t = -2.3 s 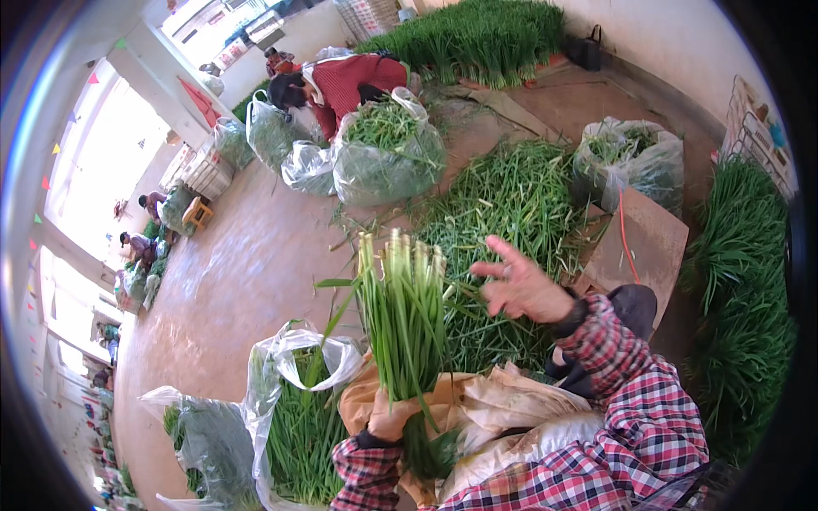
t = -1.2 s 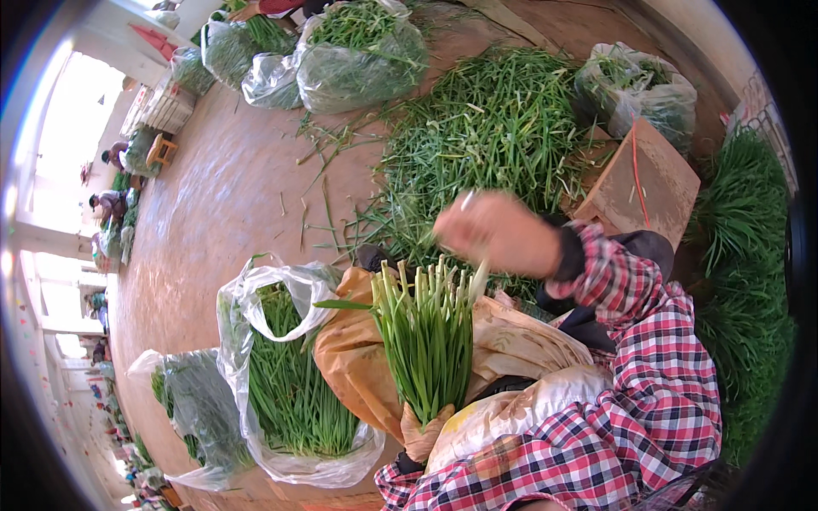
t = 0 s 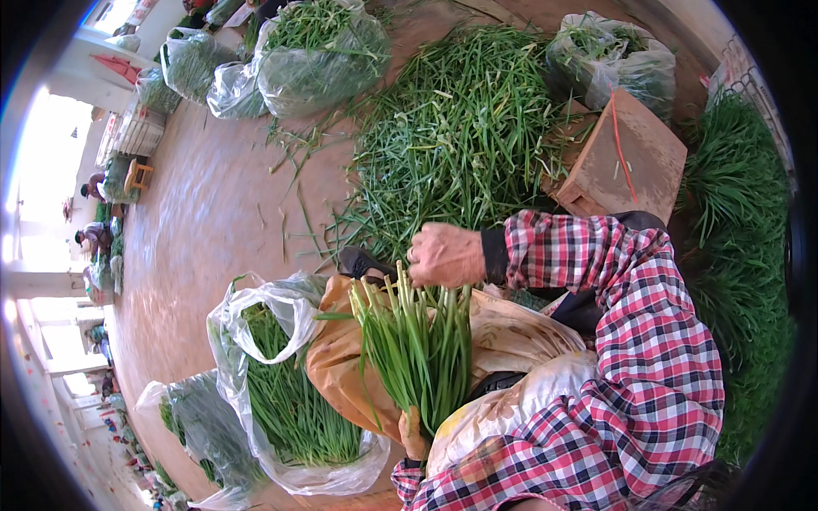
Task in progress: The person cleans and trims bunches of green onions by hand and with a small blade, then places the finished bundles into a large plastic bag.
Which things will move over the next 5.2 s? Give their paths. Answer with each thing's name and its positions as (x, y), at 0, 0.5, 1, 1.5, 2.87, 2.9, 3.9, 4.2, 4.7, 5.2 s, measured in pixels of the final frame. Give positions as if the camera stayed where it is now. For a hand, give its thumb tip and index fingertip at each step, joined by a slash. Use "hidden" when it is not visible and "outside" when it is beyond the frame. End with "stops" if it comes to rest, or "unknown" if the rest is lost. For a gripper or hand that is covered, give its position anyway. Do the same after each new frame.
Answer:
bunch of green onions: (417, 355) (421, 354) (425, 349) (420, 344) (434, 336) (433, 337) (408, 336) (409, 362) stops
left hand: (414, 414)/(416, 405) (418, 412)/(420, 399) (433, 414)/(422, 395) (432, 407)/(420, 390) (437, 422)/(426, 390) (439, 423)/(423, 391) (441, 402)/(384, 371) (382, 423)/(378, 377) (428, 419)/(418, 389) (439, 410)/(431, 401)
right hand: (421, 283)/(435, 270) (410, 249)/(408, 241) (412, 225)/(410, 224) (442, 219)/(428, 221) (371, 252)/(382, 262) (369, 254)/(378, 263) (401, 285)/(388, 302) (391, 303)/(384, 319) (430, 309)/(431, 288) (413, 317)/(420, 299)

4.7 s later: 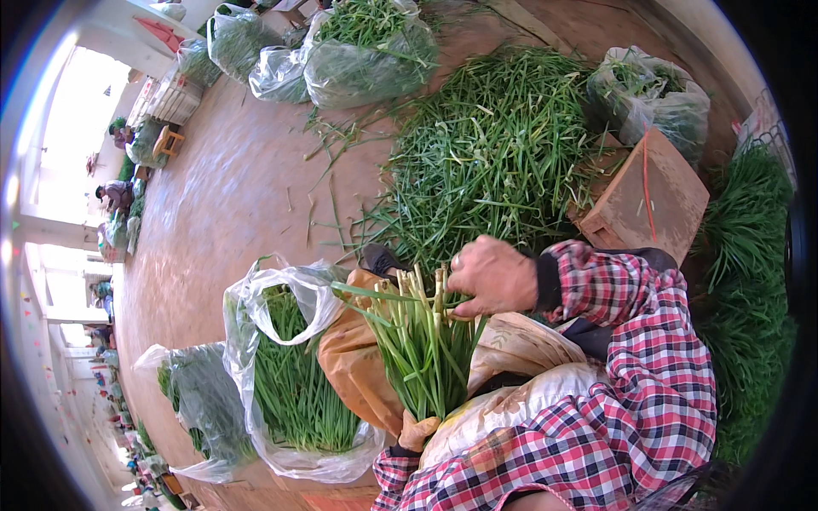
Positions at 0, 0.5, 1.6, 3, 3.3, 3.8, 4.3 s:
left hand: (435, 417)/(429, 387) (447, 409)/(440, 399) (447, 404)/(434, 390) (402, 416)/(415, 391) (403, 418)/(411, 393) (404, 421)/(411, 395) (402, 421)/(407, 402)
right hand: (457, 310)/(461, 291) (442, 315)/(451, 299) (466, 216)/(482, 211) (496, 205)/(507, 196) (473, 309)/(476, 306) (515, 185)/(512, 169) (458, 257)/(466, 258)

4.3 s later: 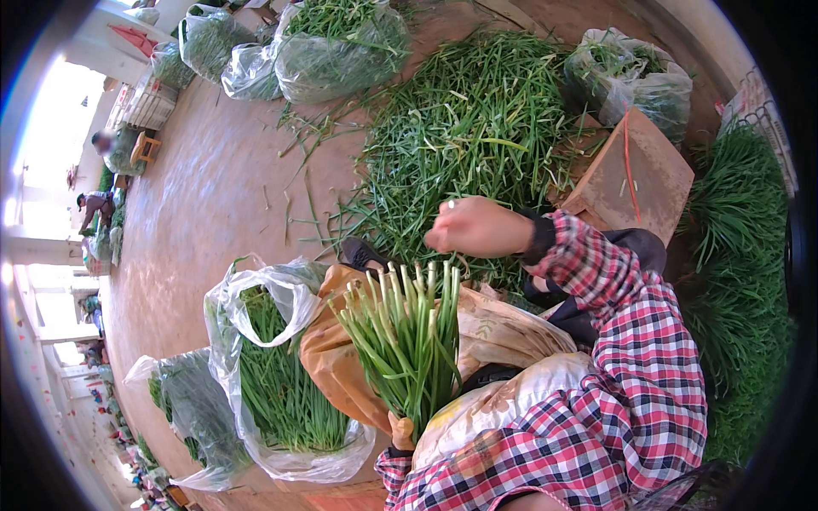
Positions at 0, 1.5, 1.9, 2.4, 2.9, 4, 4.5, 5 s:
bunch of green onions: (409, 353) (438, 349) (431, 351) (394, 361) (410, 359) (411, 356) (400, 353) (432, 336)
left hand: (392, 418)/(396, 398) (433, 403)/(433, 392) (413, 402)/(412, 384) (379, 403)/(402, 376) (384, 412)/(405, 386) (380, 421)/(405, 381) (411, 412)/(409, 381) (444, 387)/(424, 365)
right hand: (433, 250)/(441, 250) (423, 283)/(418, 277) (416, 209)/(424, 209) (453, 234)/(452, 236) (445, 289)/(448, 293) (461, 180)/(473, 176) (424, 332)/(405, 302) (451, 179)/(437, 156)

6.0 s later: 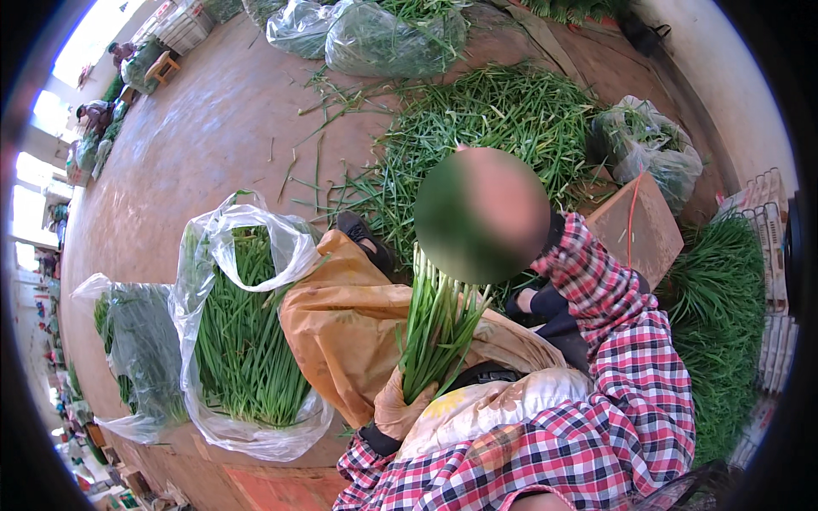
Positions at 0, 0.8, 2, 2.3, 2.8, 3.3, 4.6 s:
bunch of green onions: (437, 335) (444, 332) (395, 341) (396, 335) (403, 321) (409, 328) (405, 318)
left hand: (435, 387)/(419, 356) (431, 389)/(418, 355) (368, 379)/(376, 375) (361, 368)/(376, 374) (364, 354)/(375, 361) (375, 358)/(381, 365) (382, 364)/(382, 359)
right hand: (463, 196)/(453, 177) (499, 182)/(478, 176) (497, 198)/(500, 183) (470, 298)/(461, 298) (477, 232)/(469, 227) (426, 225)/(412, 217) (490, 225)/(493, 222)

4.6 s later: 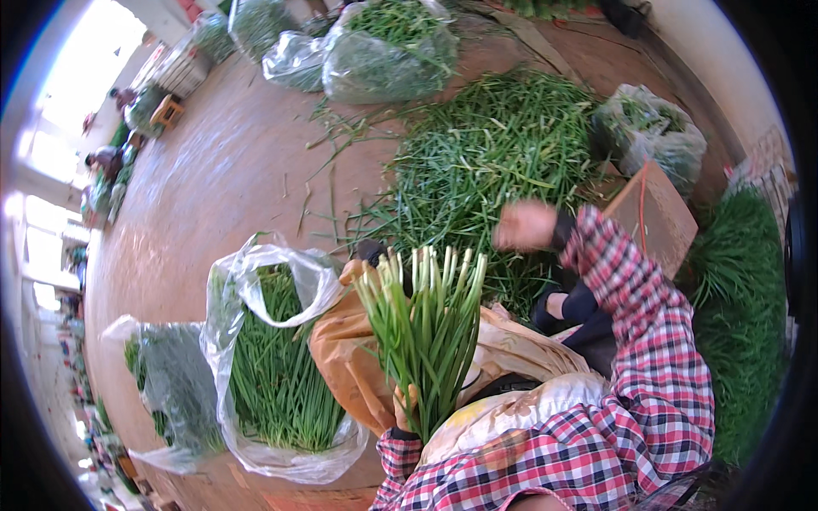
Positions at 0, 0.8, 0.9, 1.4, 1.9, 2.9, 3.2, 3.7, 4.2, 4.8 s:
bunch of green onions: (424, 340) (517, 235) (501, 271) (468, 321) (465, 311) (483, 308) (472, 315) (334, 56) (709, 154) (631, 323)
left hand: (406, 386)/(406, 381) (392, 296)/(419, 275) (392, 294)/(428, 261) (423, 287)/(424, 249) (409, 277)/(420, 252) (424, 263)/(413, 225) (417, 239)/(400, 207) (406, 8)/outside (615, 91)/(582, 44) (433, 257)/(430, 261)
right hand: (492, 242)/(497, 238) (516, 267)/(499, 253) (505, 305)/(486, 278) (477, 354)/(474, 300) (425, 272)/(439, 265) (455, 272)/(466, 265) (436, 263)/(438, 258) (346, 217)/(311, 70) (690, 171)/(701, 136) (620, 320)/(623, 310)

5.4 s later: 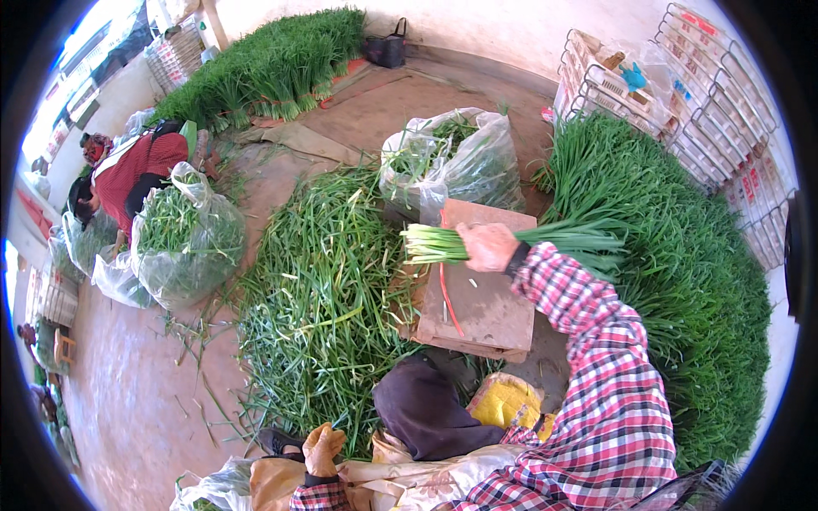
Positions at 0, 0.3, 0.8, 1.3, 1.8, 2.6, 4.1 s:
bunch of green onions: (505, 245) (487, 254) (474, 261) (475, 268) (472, 267) (485, 277) hidden
red tie strip: (445, 289) (445, 289) (445, 289) (445, 289) (423, 273) (424, 292) hidden
left hand: (325, 429)/(328, 425) (325, 439)/(328, 438) (333, 445)/(332, 438) (369, 359)/(367, 353) (439, 308)/(436, 308) (462, 312)/(461, 309) outside
right hand: (466, 262)/(466, 236) (442, 283)/(447, 237) (447, 275)/(443, 250) (441, 286)/(446, 242) (439, 281)/(449, 251) (462, 284)/(472, 265) (331, 309)/(319, 292)

